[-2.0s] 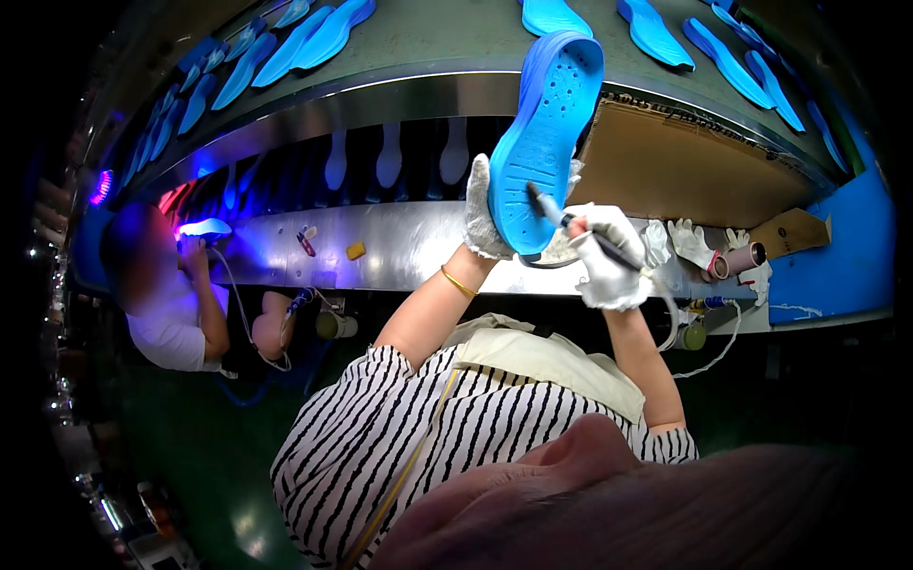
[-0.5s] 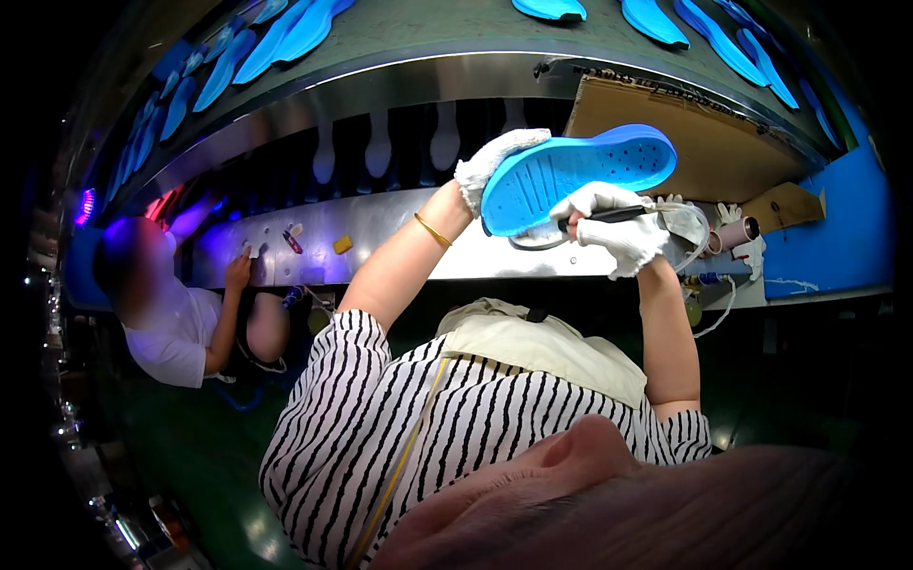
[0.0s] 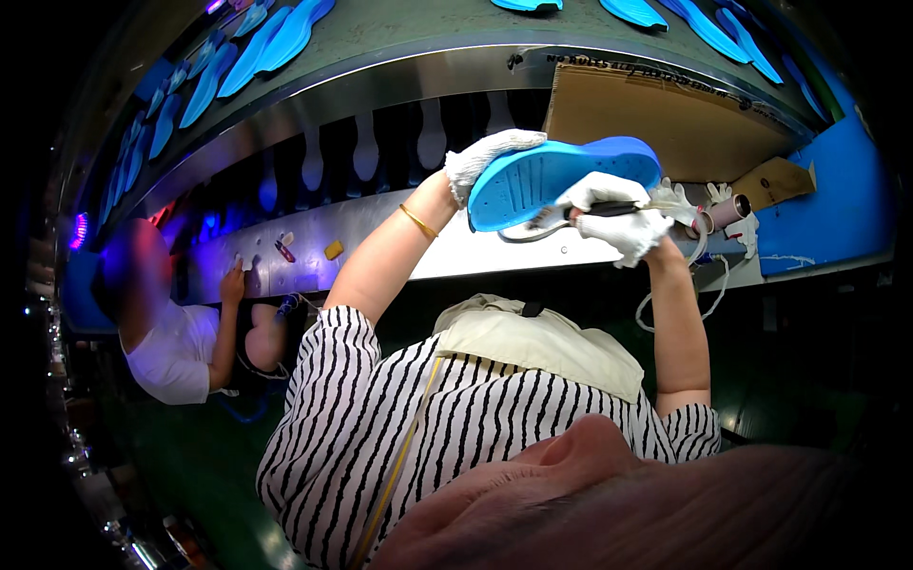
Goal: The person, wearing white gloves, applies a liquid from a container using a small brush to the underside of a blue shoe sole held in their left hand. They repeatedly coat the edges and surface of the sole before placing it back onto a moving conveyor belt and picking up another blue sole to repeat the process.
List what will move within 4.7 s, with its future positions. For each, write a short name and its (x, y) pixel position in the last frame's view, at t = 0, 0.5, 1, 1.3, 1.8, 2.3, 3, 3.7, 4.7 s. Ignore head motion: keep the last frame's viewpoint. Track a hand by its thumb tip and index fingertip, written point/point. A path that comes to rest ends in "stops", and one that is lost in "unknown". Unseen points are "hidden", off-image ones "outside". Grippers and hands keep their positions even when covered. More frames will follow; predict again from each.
glue brush with black handle and hose: (596, 209) (583, 224) (609, 171) (597, 188) (591, 234) (601, 133) (643, 217) (607, 205) (574, 151)
blue shoe sole: (562, 177) (538, 144) (546, 176) (539, 176) (520, 158) (512, 133) outside stops
blue shoe sole: (292, 33) (292, 33) (292, 33) (292, 33) (292, 33) (292, 33) (292, 33) (247, 33) (531, 204)
left hand: (535, 130)/(552, 152) (487, 140)/(553, 140) (497, 160)/(550, 170) (493, 159)/(546, 169) (481, 150)/(516, 148) (459, 135)/(513, 125) (353, 36)/(356, 3) (266, 61)/(266, 45) (468, 141)/(527, 135)
right hand: (578, 222)/(577, 212) (557, 227)/(558, 218) (600, 172)/(607, 166) (577, 183)/(587, 176) (583, 230)/(580, 225) (596, 155)/(603, 155) (629, 223)/(643, 216) (586, 203)/(597, 192) (555, 153)/(564, 139)

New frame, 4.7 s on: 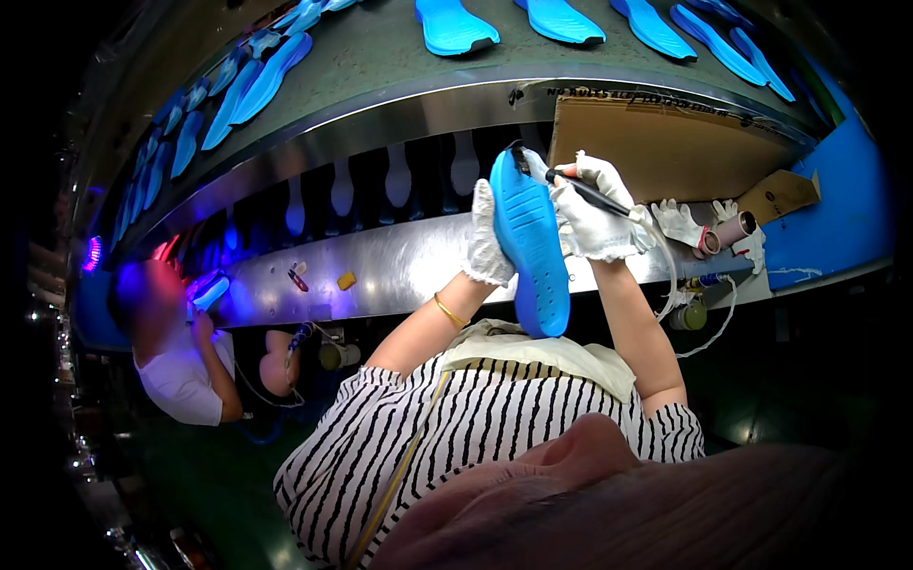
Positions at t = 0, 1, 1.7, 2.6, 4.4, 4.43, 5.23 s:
glue brush with black handle and hose: (575, 185) (553, 278) (549, 273) (558, 251) (551, 279) (556, 269) (565, 265)
blue shoe sole: (532, 242) (511, 250) (448, 186) (521, 199) (504, 210) (503, 210) (496, 166)
left hand: (472, 178)/(529, 169) (465, 225)/(524, 225) (387, 198)/(494, 150) (532, 150)/(555, 154) (454, 176)/(524, 172) (450, 175)/(522, 170) (439, 179)/(522, 151)
right hand: (557, 188)/(565, 173) (540, 278)/(544, 266) (533, 278)/(538, 269) (545, 268)/(545, 260) (534, 278)/(536, 261) (539, 274)/(541, 258) (547, 270)/(548, 261)

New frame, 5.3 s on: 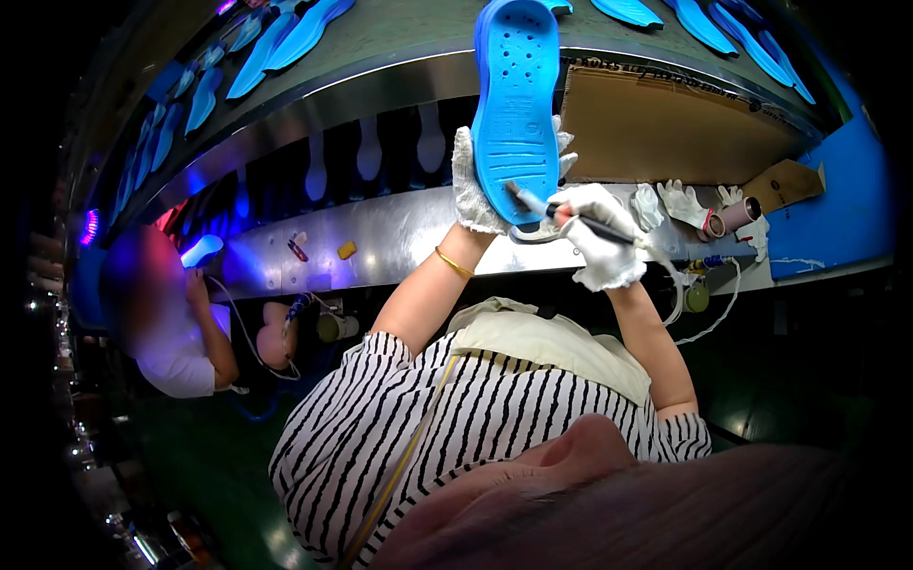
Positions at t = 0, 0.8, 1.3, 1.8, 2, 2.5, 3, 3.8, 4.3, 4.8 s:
glue brush with black handle and hose: (576, 218) (570, 224) (602, 214) (601, 198) (686, 137) (645, 187) (635, 194) (634, 181) (588, 172) (642, 152)
blue shoe sole: (515, 113) (575, 139) (579, 183) (582, 153) (584, 177) (565, 151) (539, 122) outside stops
blue shoe sole: (305, 31) (305, 31) (305, 31) (305, 31) (305, 31) (305, 31) (305, 31) (305, 31) (305, 31) (194, 100)
left hand: (454, 126)/(536, 108) (529, 110)/(569, 131) (567, 139)/(583, 166) (542, 126)/(596, 150) (535, 144)/(591, 172) (520, 134)/(566, 148) (492, 119)/(543, 125) (345, 39)/(339, 4) (278, 81)/(278, 68) (125, 166)/(148, 116)
right hand: (559, 226)/(561, 218) (553, 235)/(558, 224) (584, 229)/(586, 220) (604, 198)/(604, 187) (665, 136)/(668, 128) (632, 195)/(633, 188) (626, 187)/(629, 180) (623, 191)/(633, 179) (574, 180)/(584, 165) (637, 148)/(651, 107)

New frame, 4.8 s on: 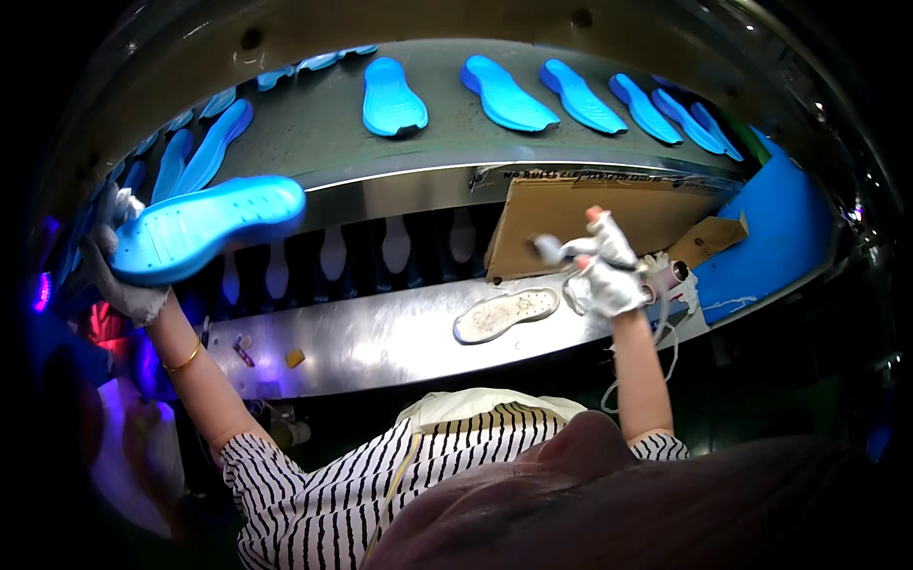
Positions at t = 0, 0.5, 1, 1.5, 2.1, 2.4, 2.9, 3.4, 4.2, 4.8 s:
glue brush with black handle and hose: (585, 256) (574, 299) (585, 214) (505, 268) (529, 270) (527, 293) (513, 352) (509, 326) (518, 319) (518, 310)
blue shoe sole: (204, 225) (400, 343) (385, 357) (438, 317) (482, 313) (475, 317) (475, 333) (451, 274) (468, 236) (482, 262)
left hand: (92, 239)/(120, 187) (333, 275)/(402, 265) (327, 314)/(395, 298) (362, 279)/(430, 256) (423, 271)/(474, 251) (417, 263)/(482, 256) (426, 272)/(495, 284) (399, 272)/(484, 258) (424, 250)/(491, 218) (497, 225)/(503, 229)
right hand: (581, 255)/(592, 212) (554, 300)/(562, 256) (573, 214)/(585, 170) (496, 272)/(499, 243) (508, 277)/(515, 257) (502, 304)/(508, 285) (504, 357)/(509, 346) (497, 331)/(505, 322) (507, 336)/(507, 325) (508, 327)/(510, 316)

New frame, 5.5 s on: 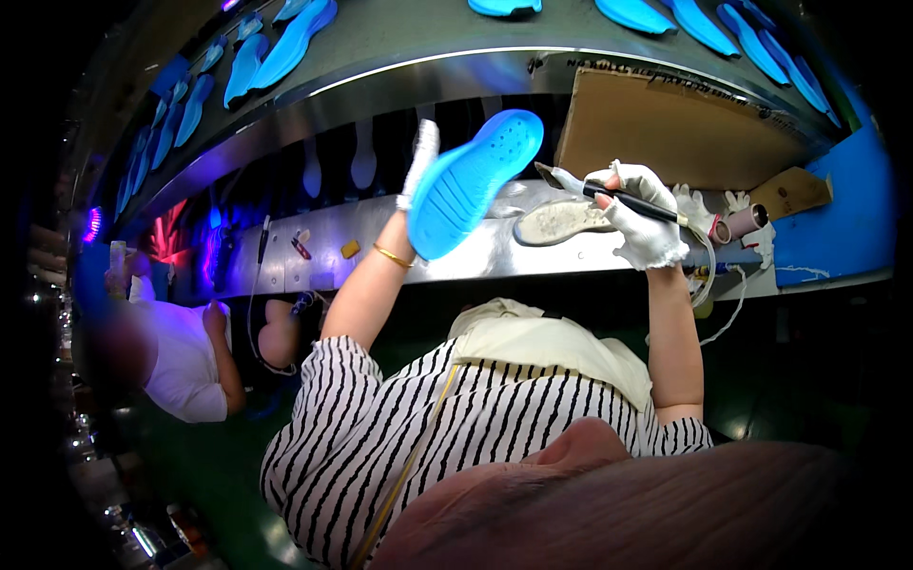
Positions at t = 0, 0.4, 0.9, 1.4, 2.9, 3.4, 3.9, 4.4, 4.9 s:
glue brush with black handle and hose: (611, 195) (587, 192) (570, 217) (600, 195) (565, 233) (592, 229) (604, 213) (606, 231) (669, 195)
blue shoe sole: (472, 181) (547, 219) (522, 183) (532, 166) (563, 135) (580, 182) (577, 179) (551, 176) (488, 55)
left hand: (431, 123)/(507, 141) (509, 170)/(567, 180) (469, 145)/(540, 145) (463, 163)/(549, 151) (510, 107)/(564, 129) (562, 144)/(577, 169) (541, 148)/(589, 171) (505, 151)/(559, 167) (406, 44)/(490, 33)
right hand: (599, 203)/(607, 189) (573, 198)/(580, 177) (555, 231)/(555, 214) (583, 200)/(585, 188) (560, 242)/(556, 232) (576, 244)/(579, 238) (604, 214)/(606, 204) (602, 225)/(602, 220) (644, 205)/(657, 197)

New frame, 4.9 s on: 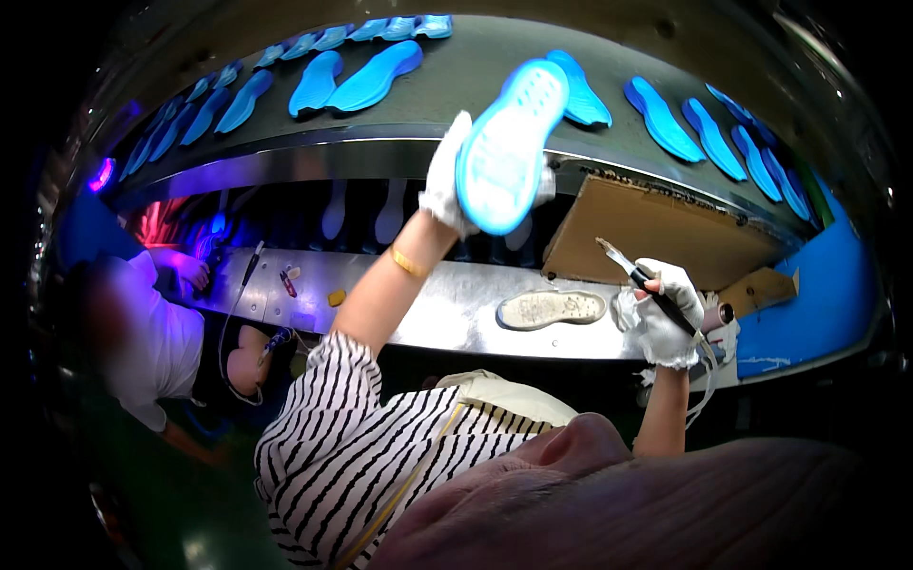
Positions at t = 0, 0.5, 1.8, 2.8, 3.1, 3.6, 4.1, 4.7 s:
glue brush with black handle and hose: (651, 286) (628, 289) (605, 295) (562, 308) (555, 333) (553, 325) (572, 313) (556, 330)
blue shoe sole: (511, 145) (474, 81) (474, 81) (474, 81) (474, 81) (474, 81) hidden hidden
blue shoe sole: (372, 78) (372, 78) (460, 312) (520, 311) (510, 320) (518, 260) (488, 221) (551, 256)
left hand: (456, 120)/(526, 129) (433, 124)/(433, 88) (414, 207)/(468, 221) (482, 242)/(538, 253) (489, 259)/(532, 272) (463, 244)/(550, 256) (422, 219)/(527, 201) (542, 220)/(565, 239)
right hand: (628, 295)/(640, 288) (612, 294)/(622, 284) (588, 291)/(595, 280) (541, 313)/(550, 299) (544, 334)/(550, 326) (541, 325)/(548, 318) (554, 318)/(562, 311) (535, 339)/(538, 331)

